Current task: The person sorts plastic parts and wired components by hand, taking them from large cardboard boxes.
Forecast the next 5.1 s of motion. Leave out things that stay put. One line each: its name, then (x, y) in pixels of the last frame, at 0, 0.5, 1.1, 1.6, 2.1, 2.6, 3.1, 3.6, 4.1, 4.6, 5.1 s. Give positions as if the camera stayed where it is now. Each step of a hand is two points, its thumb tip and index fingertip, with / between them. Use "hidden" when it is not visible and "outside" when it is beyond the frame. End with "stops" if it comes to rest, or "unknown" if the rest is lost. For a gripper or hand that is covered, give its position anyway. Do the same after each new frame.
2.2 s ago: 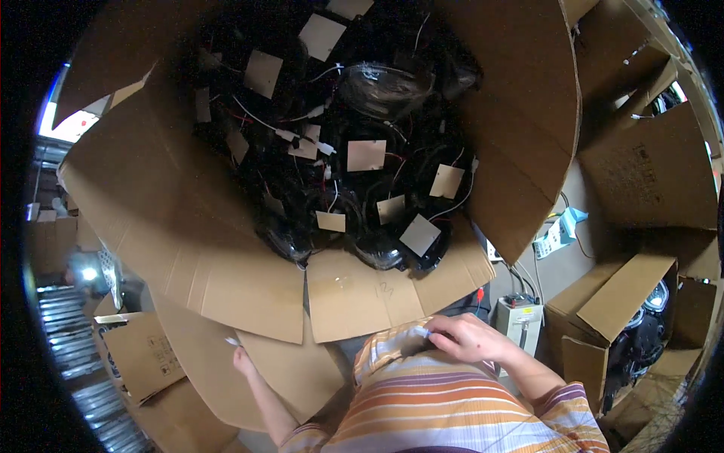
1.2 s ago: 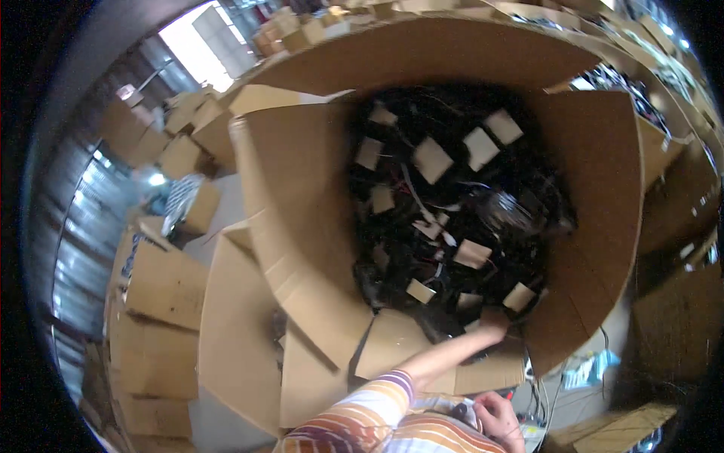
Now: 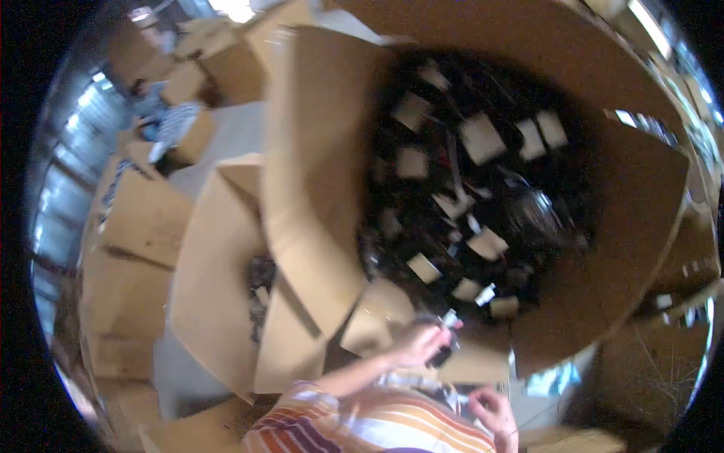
white test plug with wires: (462, 399) (455, 388) (465, 371) (465, 367) (492, 386) (488, 386) (491, 388) (472, 385) (477, 379) hidden hidden
black wired lamp with cardboard tag: (430, 342) (429, 325) (438, 325) (443, 321) (448, 329) (453, 328) (378, 332) (238, 279) hidden hidden hidden
left hand: (445, 337)/(448, 343) (440, 354)/(462, 337) (441, 354)/(466, 336) (442, 356)/(466, 340) (443, 364)/(452, 361) (437, 364)/(449, 364) (253, 331)/(265, 325) (219, 262)/(223, 262) (377, 379)/(431, 372) outside outside
right hand: (469, 402)/(469, 401) (466, 394)/(464, 393) (473, 377)/(473, 379) (474, 373)/(474, 378) (500, 391)/(498, 390) (497, 392)/(496, 392) (498, 392)/(497, 393) (481, 388)/(480, 391) (490, 380)/(489, 384) (480, 375)/(481, 378) (483, 380)/(484, 384)

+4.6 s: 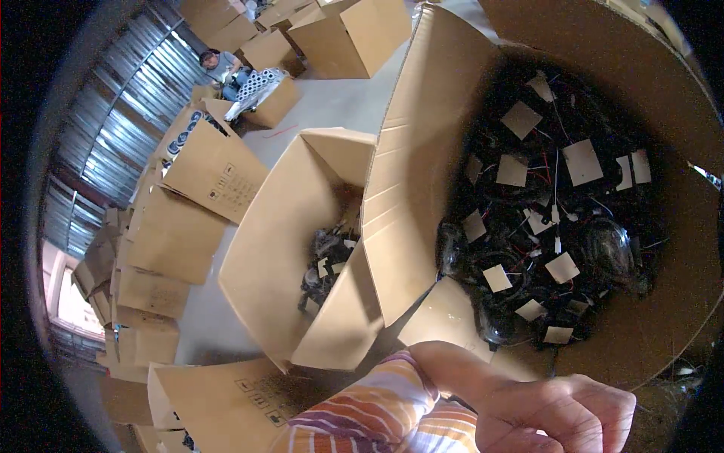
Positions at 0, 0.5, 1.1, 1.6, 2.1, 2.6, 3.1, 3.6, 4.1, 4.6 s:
white test plug with wires: hidden hidden (516, 397) (511, 400) (510, 396) (496, 402) (517, 395) (518, 390) (530, 393) (528, 393)
black wired lamp with cardboard tag: (520, 120) (520, 120) (520, 120) (523, 120) (511, 197) (482, 324) (507, 340) (508, 342) (495, 341) (482, 340)
left hand: outside outside (593, 308)/(607, 318) (534, 129)/(538, 123) (522, 156)/(520, 153) (508, 319)/(516, 318) (496, 366)/(521, 360) (490, 373)/(525, 365) (499, 372)/(524, 352) (509, 372)/(521, 366)
right hand: (516, 395)/(516, 399) (517, 401)/(517, 404) (522, 399)/(520, 402) (517, 403)/(515, 404) (517, 399)/(514, 401) (504, 406)/(501, 408) (521, 402)/(517, 401) (521, 396)/(521, 399) (536, 398)/(533, 401) (535, 395)/(536, 399)

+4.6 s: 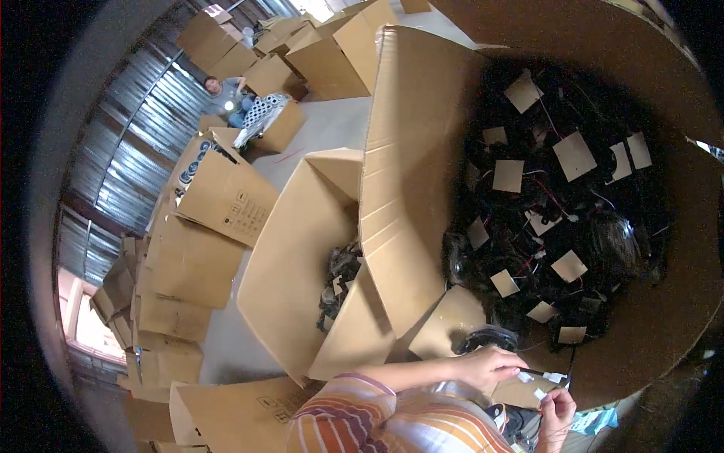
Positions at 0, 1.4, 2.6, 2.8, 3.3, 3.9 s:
white test plug with wires: (540, 394) (534, 396) (528, 395) (527, 386) (527, 398) (518, 399)
black wired lamp with cardboard tag: (489, 343) (519, 341) (352, 266) hidden hidden hidden
black wired lamp with cardboard tag: (508, 176) (508, 176) (508, 176) (508, 176) (509, 182) (494, 207)
left hand: (517, 373)/(529, 367) (493, 377)/(510, 375) (336, 262)/(338, 260) (418, 268)/(417, 262) (527, 189)/(526, 177) (520, 195)/(521, 188)
right hand: (546, 397)/(547, 400) (541, 402)/(540, 405) (533, 396)/(535, 395) (532, 391)/(536, 386) (534, 402)/(535, 403) (525, 401)/(524, 403)

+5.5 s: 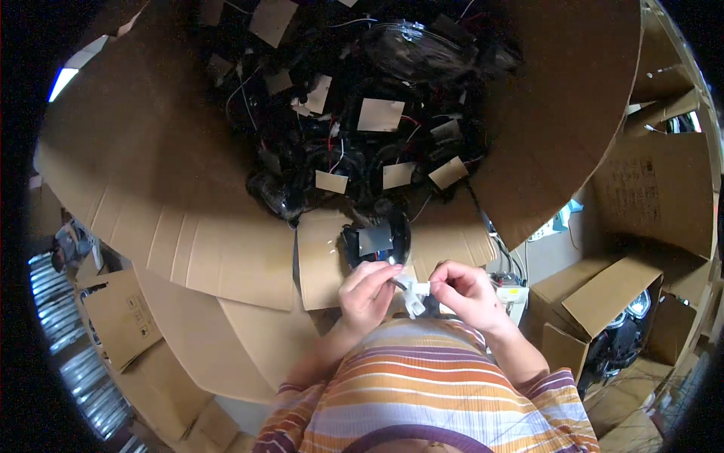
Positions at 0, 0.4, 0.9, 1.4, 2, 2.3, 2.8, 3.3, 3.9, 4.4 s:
white test plug with wires: (422, 289) (433, 284) (441, 291) (443, 292) (463, 289) (461, 291) (445, 292) (440, 296) (439, 302) (422, 313)
black wired lamp with cardboard tag: (376, 240) (380, 230) (377, 235) (361, 236) (361, 247) (182, 327) hidden hidden hidden hidden
black wired lamp with cardboard tag: (273, 20) (273, 20) (273, 20) (273, 20) (273, 20) (273, 20) (273, 20) (275, 26) (246, 47) (363, 268)
left hand: (388, 280)/(396, 268) (392, 271)/(399, 259) (384, 279)/(391, 265) (378, 287)/(391, 274) (345, 298)/(356, 287) (128, 419)/(112, 405) (196, 300)/(194, 298) (247, 20)/(251, 38) (220, 34)/(247, 36) (357, 238)/(364, 210)
right hand: (434, 288)/(429, 292) (436, 276)/(435, 280) (455, 293)/(452, 291) (459, 294)/(457, 295) (476, 289)/(477, 290) (474, 291)/(473, 293) (454, 294)/(456, 294) (451, 296)/(450, 300) (450, 300)/(450, 302) (437, 314)/(438, 314)

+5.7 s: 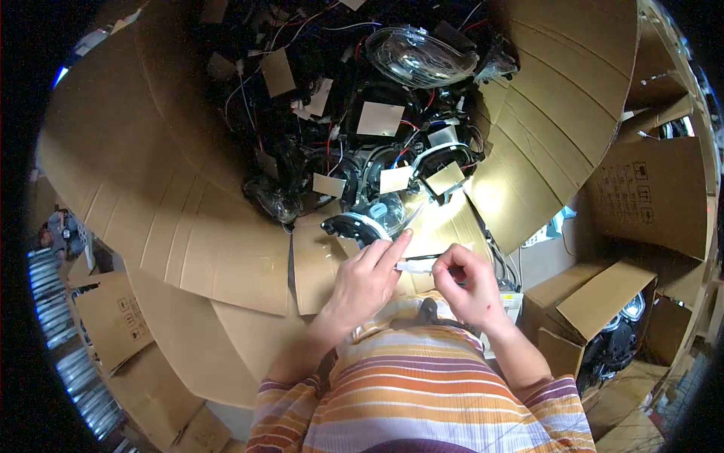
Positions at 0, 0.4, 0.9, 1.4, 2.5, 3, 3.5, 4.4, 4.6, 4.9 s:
white test plug with wires: (425, 267) (458, 295) (452, 295) (450, 284) (446, 277) (442, 291) (441, 295) (448, 309) (443, 306) (464, 308)
black wired lamp with cardboard tag: (358, 230) (370, 248) (379, 241) (351, 235) (362, 257) (372, 244) (370, 249) hidden hidden hidden
left hand: (392, 269)/(409, 233) (382, 279)/(393, 264) (382, 289)/(395, 283) (383, 276)/(392, 266) (396, 272)/(403, 261) (385, 286)/(395, 278) (389, 302)/(399, 295) (188, 311)/(185, 308) (278, 290)/(277, 276) (456, 176)/(452, 172)
right hand: (439, 271)/(443, 274) (471, 293)/(471, 296) (465, 294)/(463, 295) (465, 289)/(468, 291) (458, 282)/(457, 282) (456, 294)/(456, 294) (459, 295)/(460, 297) (462, 309)/(462, 308) (458, 309)/(457, 307) (479, 311)/(478, 310)

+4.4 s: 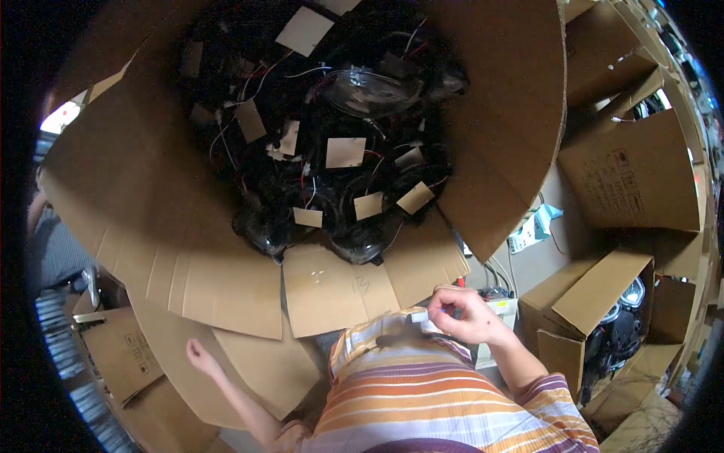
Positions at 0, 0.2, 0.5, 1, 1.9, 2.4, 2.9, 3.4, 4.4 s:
white test plug with wires: (420, 317) (415, 315) (436, 315) (440, 303) (441, 324) (421, 329) (434, 308) (401, 317) (437, 298)
black wired lamp with cardboard tag: (415, 197) (415, 197) (409, 187) (404, 226) (364, 299) (359, 272) (355, 270) (367, 279) (357, 274)
left hand: (192, 340)/(190, 338) (267, 312)/(267, 300) (425, 193)/(422, 190) (416, 209)/(408, 209) (367, 286)/(378, 272) (368, 301)/(379, 304) (364, 309)/(368, 317) (373, 321)/(373, 327) (363, 309)/(372, 301)
right hand: (433, 316)/(434, 316) (429, 316)/(430, 315) (451, 317)/(451, 316) (450, 301)/(447, 304) (454, 323)/(457, 322) (435, 329)/(437, 328) (449, 305)/(450, 304) (417, 318)/(418, 316) (452, 298)/(454, 300)

